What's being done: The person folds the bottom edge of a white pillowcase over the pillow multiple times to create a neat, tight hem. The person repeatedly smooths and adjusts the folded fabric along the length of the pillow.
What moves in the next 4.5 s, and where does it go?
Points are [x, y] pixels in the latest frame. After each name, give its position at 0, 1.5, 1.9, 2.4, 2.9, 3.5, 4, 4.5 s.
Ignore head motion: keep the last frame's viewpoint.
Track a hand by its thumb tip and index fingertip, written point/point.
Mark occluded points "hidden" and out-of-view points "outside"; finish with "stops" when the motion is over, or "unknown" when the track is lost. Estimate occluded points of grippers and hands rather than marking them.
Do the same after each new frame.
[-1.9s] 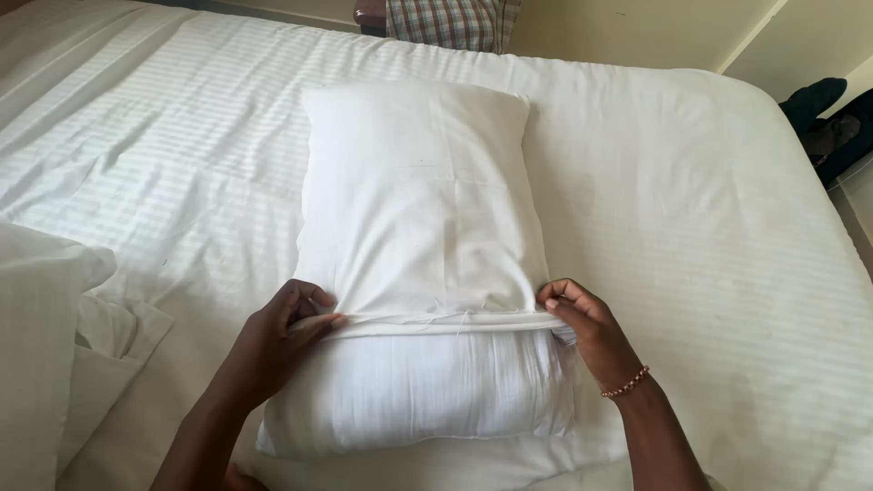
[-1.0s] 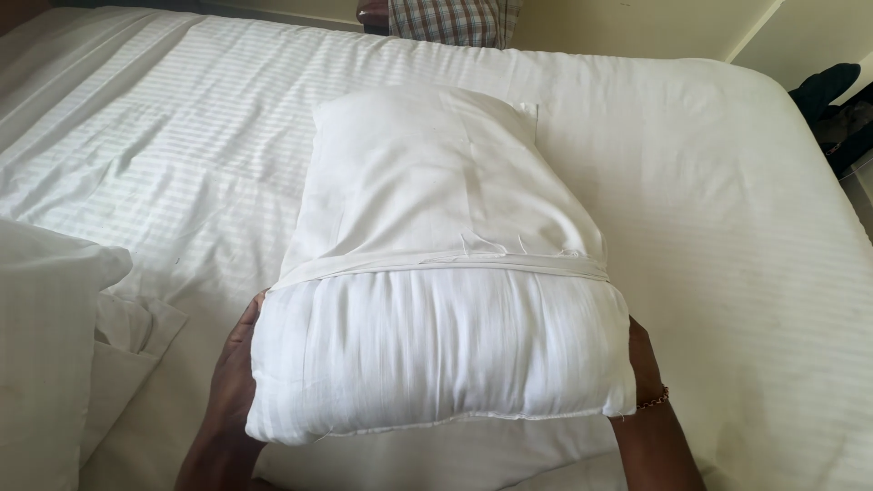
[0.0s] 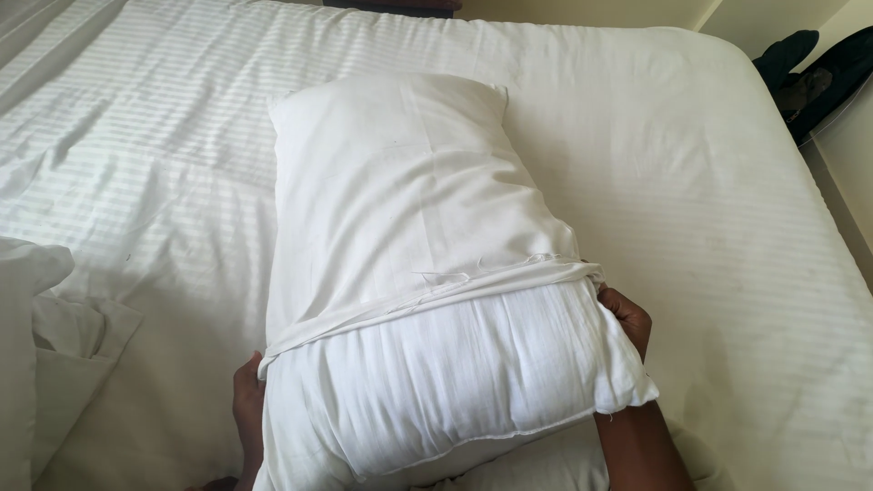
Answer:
white pillowcase: [412, 207] [417, 253] [416, 262] [414, 248] [407, 243] [409, 239] [415, 239] [408, 242]
white pillow: [443, 375] [447, 423] [477, 440] [433, 413] stops
left hand: [267, 372]/[263, 356] [264, 389]/[275, 378] [393, 423]/[368, 382] [404, 343]/[407, 372] [422, 394]/[404, 362] [375, 320]/[366, 364] [357, 379]/[354, 365] [335, 333]/[346, 367]
right hand: [590, 277]/[566, 264] [585, 313]/[570, 306] [570, 331]/[565, 322] [494, 391]/[510, 336] [511, 297]/[523, 333] [475, 353]/[479, 337] [503, 296]/[513, 315] [530, 353]/[532, 330]

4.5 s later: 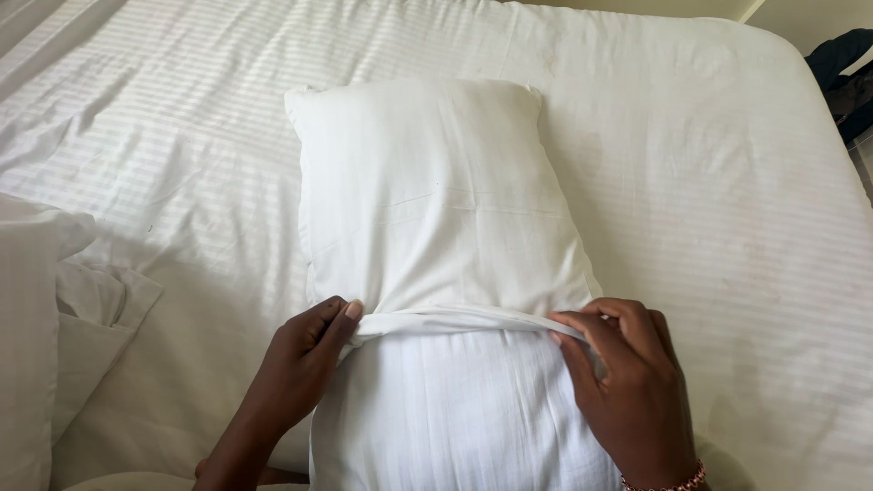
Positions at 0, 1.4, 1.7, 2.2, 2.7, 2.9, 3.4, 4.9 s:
white pillowcase: [436, 215] [447, 212] [445, 214] [444, 189] [445, 215] [436, 218] [439, 219] [434, 211]
white pillow: [457, 396] [457, 396] [457, 396] [472, 350] [468, 392] [476, 390] stops
left hand: [356, 304]/[365, 338] [297, 360]/[304, 347] [321, 372]/[328, 351] [296, 336]/[317, 333] [306, 340]/[313, 324] [275, 315]/[273, 317] [372, 314]/[363, 324] [300, 311]/[314, 329]
right hand: [557, 338]/[561, 315] [622, 360]/[613, 335] [619, 359]/[604, 339] [622, 328]/[612, 309] [607, 318]/[600, 305] [622, 307]/[616, 299] [596, 312]/[588, 315] [598, 295]/[573, 288]

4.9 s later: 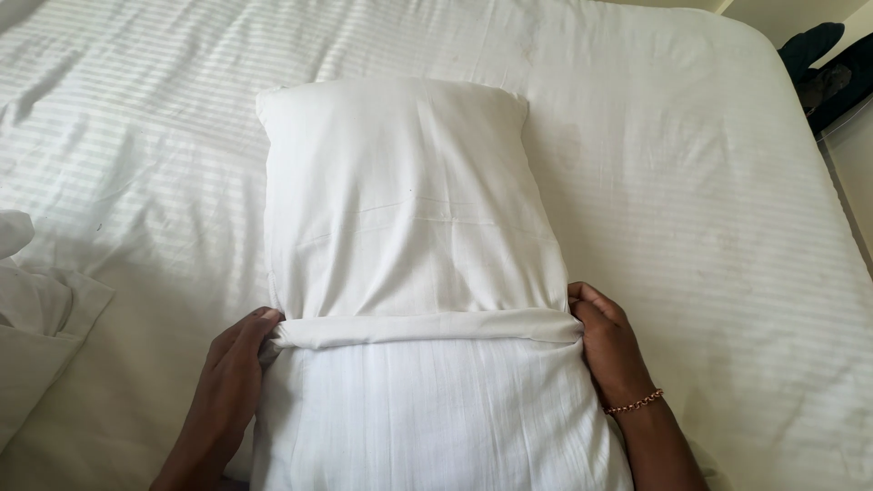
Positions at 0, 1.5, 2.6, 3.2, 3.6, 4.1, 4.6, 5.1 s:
white pillowcase: [409, 218] [419, 242] [417, 234] [424, 228] stops
left hand: [269, 325]/[285, 343] [309, 355]/[297, 333] [362, 341]/[355, 339] [388, 336]/[385, 327] [370, 347]/[345, 316] [282, 356]/[283, 351] [300, 298]/[312, 346] [314, 307]/[306, 316]
right hand: [576, 303]/[551, 295] [599, 330]/[608, 313] [504, 347]/[506, 333] [504, 310]/[522, 335] [571, 322]/[569, 308] [591, 335]/[587, 323] [600, 325]/[587, 323] [608, 333]/[594, 329]

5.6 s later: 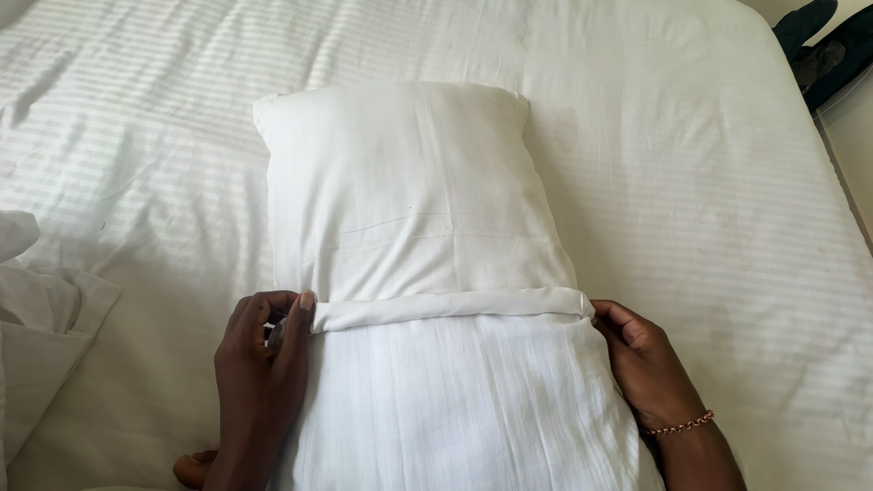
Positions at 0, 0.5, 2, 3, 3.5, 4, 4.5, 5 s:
left hand: [306, 300]/[299, 309] [305, 301]/[302, 311] [383, 327]/[379, 314] [394, 307]/[390, 311] [347, 345]/[339, 320] [332, 337]/[328, 318] [330, 331]/[330, 324] [327, 327]/[329, 328]
right hand: [594, 327]/[572, 311] [597, 287]/[571, 286] [514, 323]/[516, 305] [477, 303]/[470, 292] [452, 305]/[447, 310] [451, 295]/[451, 307] stops

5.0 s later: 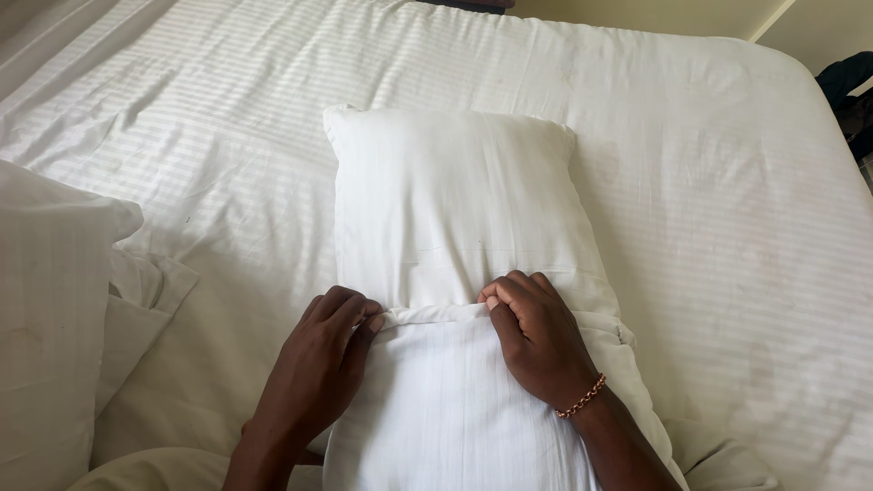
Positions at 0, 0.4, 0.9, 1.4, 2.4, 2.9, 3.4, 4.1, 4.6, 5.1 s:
left hand: [377, 320]/[377, 322] [368, 296]/[362, 334] [385, 297]/[376, 318] [388, 299]/[391, 304] [438, 306]/[434, 305] [425, 290]/[427, 302] [427, 293]/[427, 304] [500, 311]/[487, 282] [502, 273]/[490, 286] [561, 310]/[548, 285]
right hand: [493, 301]/[490, 312] [475, 301]/[475, 303] [427, 302]/[432, 309] [436, 303]/[440, 303] [476, 305]/[478, 307] [526, 315]/[525, 302] [533, 306]/[531, 308] [542, 288]/[532, 302] [575, 322]/[576, 306] [595, 297]/[577, 298]

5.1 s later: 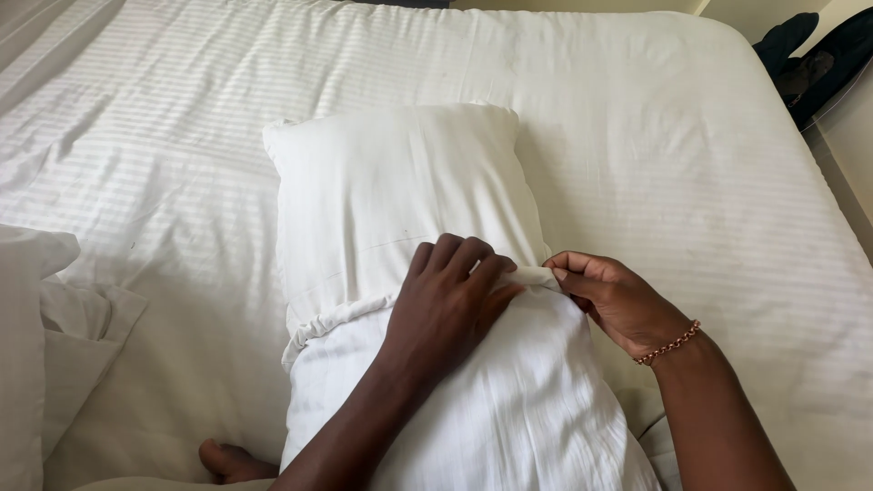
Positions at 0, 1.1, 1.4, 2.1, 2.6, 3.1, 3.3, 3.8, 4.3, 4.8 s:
left hand: [517, 293]/[502, 270] [504, 282]/[495, 276] [498, 281]/[491, 273] [480, 281]/[471, 273] [483, 286]/[472, 274] [478, 262]/[470, 272] [473, 254]/[464, 273] [493, 255]/[484, 260] [479, 266]/[466, 278] [453, 301]/[443, 285]
right hand: [555, 278]/[539, 281] [564, 305]/[557, 297] [558, 284]/[530, 282] [552, 316]/[549, 299] [552, 290]/[533, 298] [529, 279]/[528, 265] [522, 276]/[520, 266] [552, 272]/[541, 275] [541, 272]/[534, 270] [515, 289]/[509, 286]

